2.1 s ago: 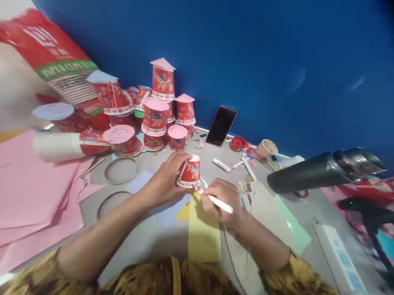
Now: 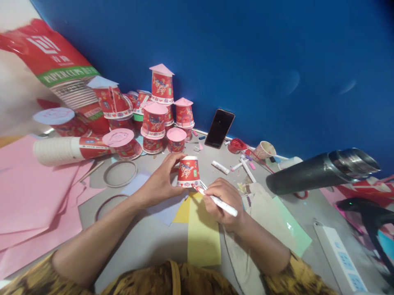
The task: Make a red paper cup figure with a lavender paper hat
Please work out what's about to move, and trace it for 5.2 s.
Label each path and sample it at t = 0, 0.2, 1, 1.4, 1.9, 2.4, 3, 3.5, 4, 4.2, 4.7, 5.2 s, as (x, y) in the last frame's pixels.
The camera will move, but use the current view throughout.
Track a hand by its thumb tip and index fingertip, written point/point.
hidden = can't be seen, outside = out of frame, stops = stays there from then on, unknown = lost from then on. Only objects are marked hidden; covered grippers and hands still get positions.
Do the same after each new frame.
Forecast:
white marker with red tip: (217, 202) (219, 201) (220, 201) (218, 201) (219, 199) (220, 200) (220, 202) (224, 192) (217, 184) (217, 189) (225, 194) (218, 195)
right hand: (206, 196)/(203, 197) (207, 195)/(204, 197) (208, 195)/(205, 196) (207, 195)/(204, 198) (207, 194)/(205, 197) (208, 193)/(206, 197) (207, 195)/(206, 198) (213, 189)/(211, 186) (206, 185)/(207, 178) (206, 184)/(205, 182) (214, 194)/(208, 189) (208, 194)/(206, 191)

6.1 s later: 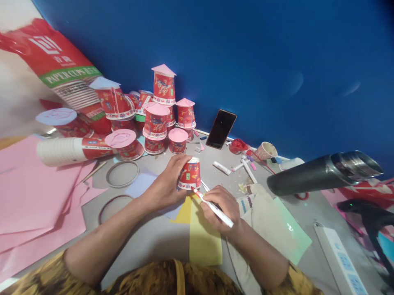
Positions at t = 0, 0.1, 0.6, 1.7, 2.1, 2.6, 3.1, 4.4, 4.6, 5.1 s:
red patterned paper cup: (190, 174) (190, 174) (190, 175) (190, 175) (190, 175) (191, 175) (191, 176) (191, 174) (191, 172) (191, 166)
white marker with red tip: (213, 208) (213, 209) (214, 209) (214, 210) (217, 210) (216, 208) (215, 209) (221, 209) (223, 191) (219, 179)
left hand: (189, 187)/(194, 158) (190, 187)/(195, 158) (191, 187)/(195, 159) (190, 188)/(196, 161) (190, 188)/(196, 161) (190, 188)/(196, 161) (188, 188)/(197, 162) (190, 186)/(194, 158) (192, 184)/(190, 155) (193, 178)/(185, 152)
right hand: (204, 204)/(202, 203) (204, 204)/(202, 203) (205, 203)/(203, 203) (205, 203)/(203, 204) (208, 203)/(205, 203) (208, 201)/(205, 201) (205, 203)/(203, 203) (211, 202)/(208, 201) (216, 189)/(211, 184) (214, 183)/(212, 174)

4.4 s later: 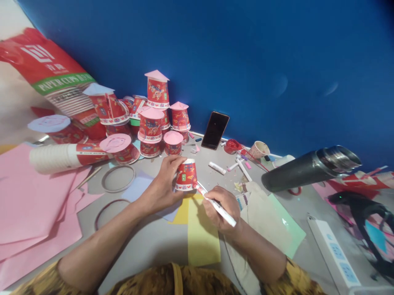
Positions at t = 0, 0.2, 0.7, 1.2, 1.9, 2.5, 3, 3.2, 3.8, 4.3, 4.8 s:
red patterned paper cup: (187, 175) (187, 173) (187, 167) (185, 169) (189, 174) (192, 188) (181, 181) stops
white marker with red tip: (217, 206) (218, 190) (215, 179) (215, 181) (220, 175) (212, 180) (221, 199) (211, 206) (205, 215) stops
left hand: (187, 187)/(189, 160) (188, 185)/(186, 157) (189, 179)/(180, 154) (181, 180)/(187, 164) (186, 186)/(184, 159) (180, 204)/(194, 166) (175, 195)/(183, 163) (172, 195)/(183, 164) (173, 191)/(184, 166) stops
right hand: (207, 201)/(204, 200) (212, 189)/(206, 184) (210, 183)/(207, 174) (208, 185)/(207, 175) (202, 206)/(214, 168) (192, 213)/(203, 172) (213, 200)/(204, 190) (202, 205)/(196, 199) (194, 213)/(192, 209) stops

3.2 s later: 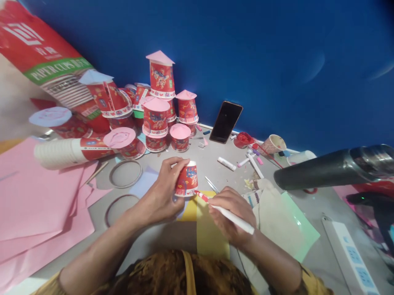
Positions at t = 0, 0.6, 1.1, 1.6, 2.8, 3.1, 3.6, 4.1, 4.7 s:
white marker with red tip: (224, 212) (217, 219) (215, 218) (217, 218) (216, 217) (215, 216) (224, 217) (229, 186) (229, 185)
left hand: (180, 193)/(192, 162) (181, 189)/(193, 164) (182, 191)/(195, 166) (182, 192)/(195, 167) (183, 193)/(197, 167) (184, 192)/(197, 168) (186, 189)/(193, 164) (178, 187)/(183, 155) (184, 190)/(179, 153)
right hand: (214, 210)/(207, 204) (204, 216)/(202, 212) (202, 216)/(201, 213) (204, 215)/(203, 212) (203, 214)/(201, 211) (203, 214)/(201, 212) (211, 213)/(208, 216) (225, 182)/(223, 188) (224, 180)/(221, 186)

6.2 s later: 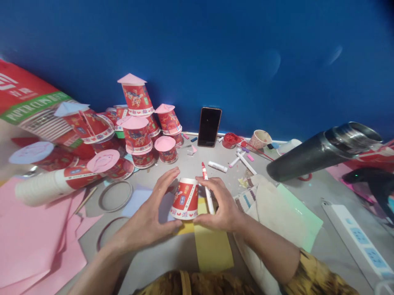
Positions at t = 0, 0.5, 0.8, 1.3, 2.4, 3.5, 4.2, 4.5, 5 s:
white marker with red tip: (207, 188) (210, 186) (209, 188) (209, 189) (211, 186) (224, 183) (225, 189) (224, 191) (223, 196)
left hand: (181, 217)/(178, 173) (179, 218)/(179, 179) (182, 220)/(181, 176) (179, 223)/(184, 181) (186, 220)/(183, 176) (181, 207)/(180, 174) (190, 208)/(184, 175) (189, 209)/(184, 175) (182, 212)/(184, 179)
right hand: (191, 225)/(197, 181) (195, 233)/(201, 178) (193, 227)/(199, 179) (197, 234)/(199, 180) (196, 222)/(202, 178) (219, 181)/(217, 183) (216, 191)/(214, 190) (214, 191)/(213, 192) (211, 197)/(211, 196)

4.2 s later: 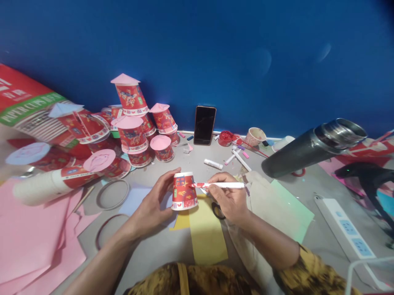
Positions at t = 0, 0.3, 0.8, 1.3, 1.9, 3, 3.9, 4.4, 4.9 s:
red patterned paper cup: (184, 191) (184, 192) (184, 192) (182, 194) (182, 194) (178, 196) (177, 194) (179, 198) (179, 199)
white marker with red tip: (218, 185) (217, 187) (216, 192) (213, 198) (210, 208) (203, 215) (212, 206) (208, 199) (209, 199)
left hand: (185, 204)/(180, 172) (184, 204)/(180, 172) (178, 208)/(180, 177) (173, 211)/(180, 179) (171, 214)/(180, 179) (181, 211)/(180, 179) (174, 209)/(178, 178) (185, 208)/(183, 180) (185, 210)/(181, 179)
right hand: (209, 187)/(208, 186) (207, 186)/(207, 188) (205, 192)/(204, 192) (202, 197)/(199, 198) (200, 206)/(196, 208) (194, 215)/(189, 215) (201, 202)/(200, 208) (199, 198)/(195, 198) (200, 196)/(197, 199)

